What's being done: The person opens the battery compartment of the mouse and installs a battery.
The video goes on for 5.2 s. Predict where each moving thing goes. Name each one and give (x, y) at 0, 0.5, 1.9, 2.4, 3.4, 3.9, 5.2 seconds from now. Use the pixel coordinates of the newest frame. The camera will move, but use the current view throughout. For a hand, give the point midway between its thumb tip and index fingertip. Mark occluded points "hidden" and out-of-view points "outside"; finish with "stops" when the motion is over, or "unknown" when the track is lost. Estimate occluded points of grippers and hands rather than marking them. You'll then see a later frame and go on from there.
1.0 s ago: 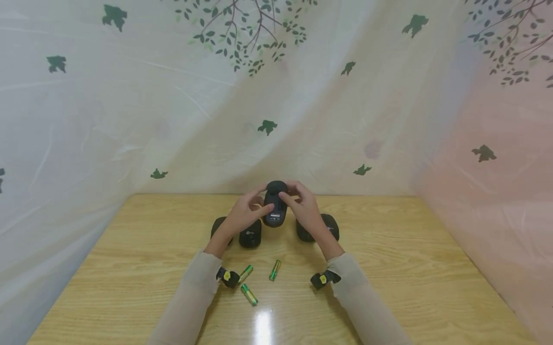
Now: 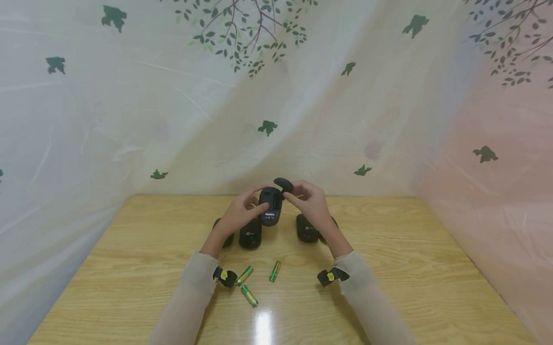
black battery cover: (284, 184) (285, 209) (295, 256) stops
green and gold AA battery: (249, 296) (249, 296) (249, 296) (249, 296) (249, 296) (250, 296) (262, 266)
right hand: (285, 192) (288, 214) (303, 258) (302, 256) (254, 286) (249, 300) (261, 270)

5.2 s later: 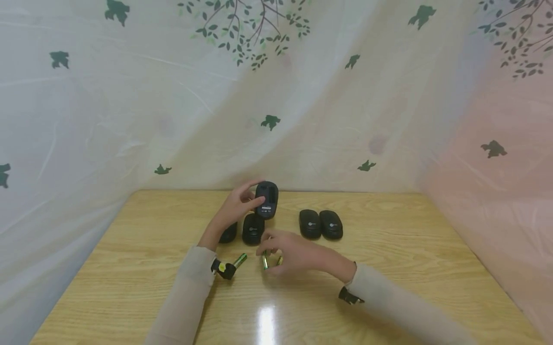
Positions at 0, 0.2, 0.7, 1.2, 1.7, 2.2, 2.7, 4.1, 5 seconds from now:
green and gold AA battery: (265, 261) (268, 249) (271, 224) (284, 201) (289, 189) (290, 196) (284, 199) stops
right hand: (264, 265) (266, 251) (269, 226) (279, 194) (286, 185) (289, 189) (284, 191) stops

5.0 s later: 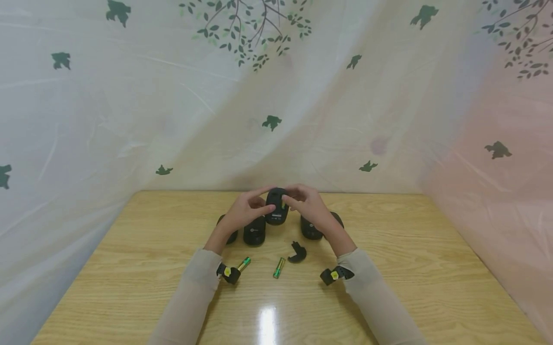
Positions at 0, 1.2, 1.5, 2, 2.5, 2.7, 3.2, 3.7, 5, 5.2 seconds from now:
right hand: (282, 194) (284, 198) (285, 199) (286, 199) (287, 202) (287, 201) (285, 196) (286, 199) (295, 260) (294, 259)

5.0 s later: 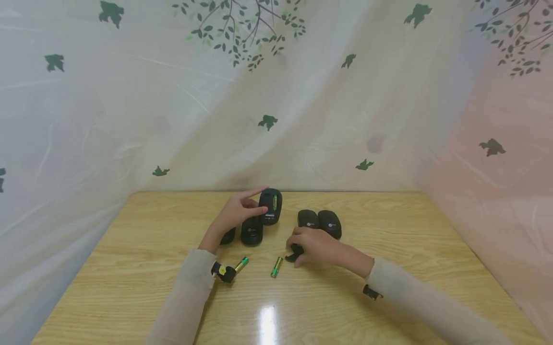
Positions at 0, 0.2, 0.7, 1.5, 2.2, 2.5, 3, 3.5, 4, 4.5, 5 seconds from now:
black battery cover: (295, 252) (293, 252) (292, 240) (289, 205) (280, 188) (279, 187) (278, 190) (275, 192) stops
right hand: (293, 258) (291, 257) (291, 244) (286, 206) (280, 189) (280, 186) (278, 190) stops

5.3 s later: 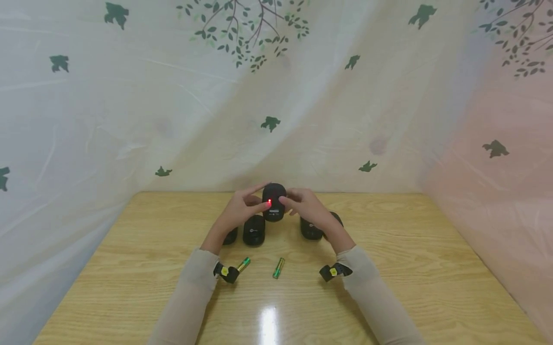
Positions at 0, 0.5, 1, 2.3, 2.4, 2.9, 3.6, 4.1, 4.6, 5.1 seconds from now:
black wireless mouse: (274, 203) (276, 202) (278, 197) (283, 217) (283, 217) (284, 223) (283, 219) (282, 218) stops
left hand: (271, 194) (271, 199) (273, 199) (282, 219) (282, 220) (284, 226) (284, 221) (282, 219) (281, 220) (288, 215)
right hand: (279, 197) (281, 199) (283, 198) (286, 216) (286, 218) (288, 223) (287, 219) stops

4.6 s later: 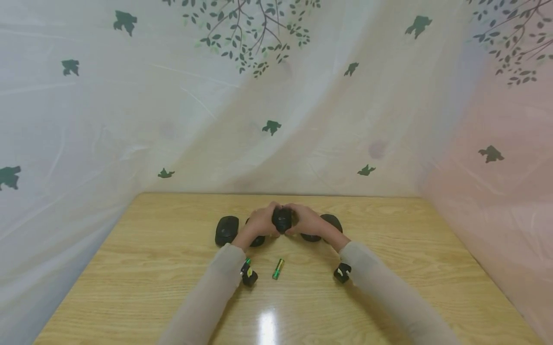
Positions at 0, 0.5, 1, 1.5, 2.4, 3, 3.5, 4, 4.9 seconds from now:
black wireless mouse: (309, 237) (309, 237) (309, 237) (311, 227) (312, 230) (310, 222) (302, 206) (274, 191) (269, 183)
left hand: (281, 221) (288, 216) (304, 224) (308, 227) (308, 230) (308, 223) (297, 210) (281, 196) (267, 181)
right hand: (285, 220) (288, 219) (304, 224) (311, 230) (312, 231) (312, 223) (304, 210) (287, 196) (281, 178)

